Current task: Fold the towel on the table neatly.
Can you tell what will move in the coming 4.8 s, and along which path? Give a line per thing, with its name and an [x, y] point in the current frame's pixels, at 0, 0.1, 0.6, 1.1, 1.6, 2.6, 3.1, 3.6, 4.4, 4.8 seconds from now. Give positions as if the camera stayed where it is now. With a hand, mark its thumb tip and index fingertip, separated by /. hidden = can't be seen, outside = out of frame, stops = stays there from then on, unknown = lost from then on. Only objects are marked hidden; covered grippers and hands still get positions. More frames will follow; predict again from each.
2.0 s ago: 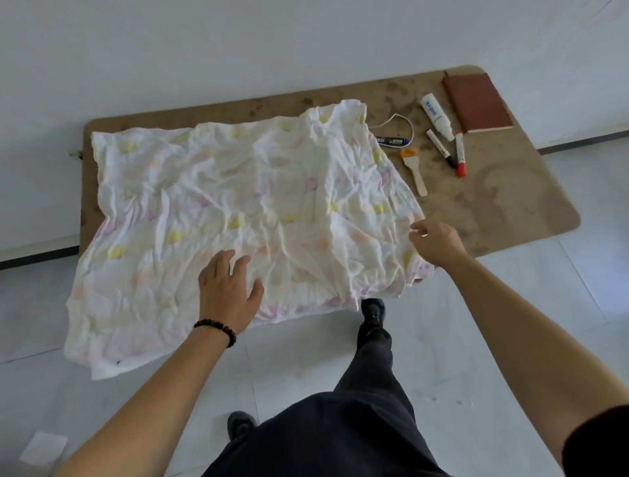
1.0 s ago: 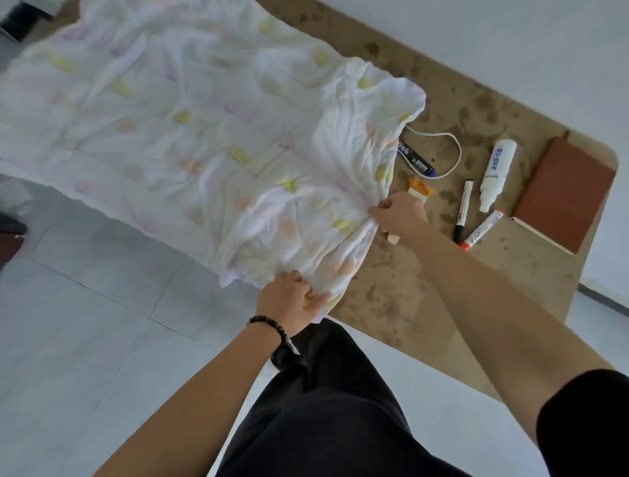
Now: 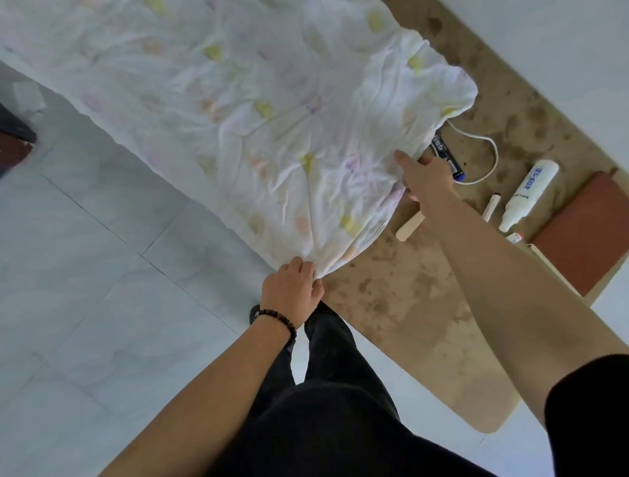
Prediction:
white towel with pastel spots: [251, 103] [250, 103] [220, 29] outside [134, 11] [167, 11] [23, 14] outside outside outside
left hand: [314, 291]/[303, 287] [304, 293]/[301, 285] [183, 173]/[185, 179] [37, 16]/[21, 29] outside [26, 10]/[21, 26] outside outside outside outside
right hand: [398, 150]/[407, 168] [398, 149]/[403, 165] [433, 33]/[429, 43] outside outside [141, 126]/[194, 138] [99, 151]/[107, 170] [131, 85]/[121, 78] [226, 13]/[265, 3] [204, 43]/[243, 27]

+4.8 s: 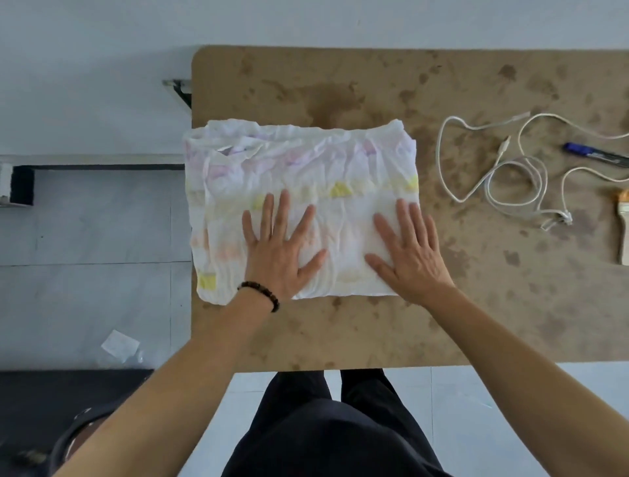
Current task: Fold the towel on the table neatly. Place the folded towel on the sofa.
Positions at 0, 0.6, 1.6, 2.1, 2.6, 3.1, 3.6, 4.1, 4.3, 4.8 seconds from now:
white towel with pastel spots: [305, 208] [305, 216] [273, 223] [281, 221] [210, 343] outside outside outside outside outside
left hand: [320, 249]/[304, 207] [410, 300]/[403, 270] [208, 278]/[219, 282] [269, 213]/[256, 210] [115, 379]/[132, 343] outside outside outside outside outside
right hand: [372, 255]/[384, 214] [393, 170]/[406, 182] [295, 158]/[297, 142] [295, 222]/[314, 212] [221, 367]/[233, 283] outside outside outside outside outside

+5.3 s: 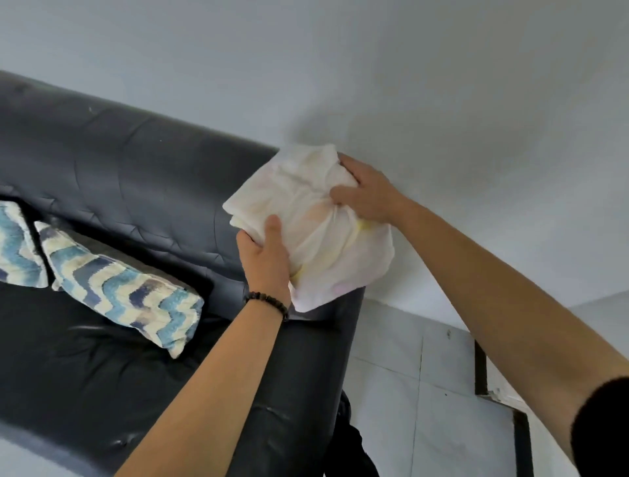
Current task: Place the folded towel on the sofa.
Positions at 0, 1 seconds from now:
white towel with pastel spots: [310, 224] [305, 180]
left hand: [272, 217]/[268, 225] [270, 187]/[251, 191]
right hand: [325, 195]/[329, 157] [347, 211]/[361, 214]

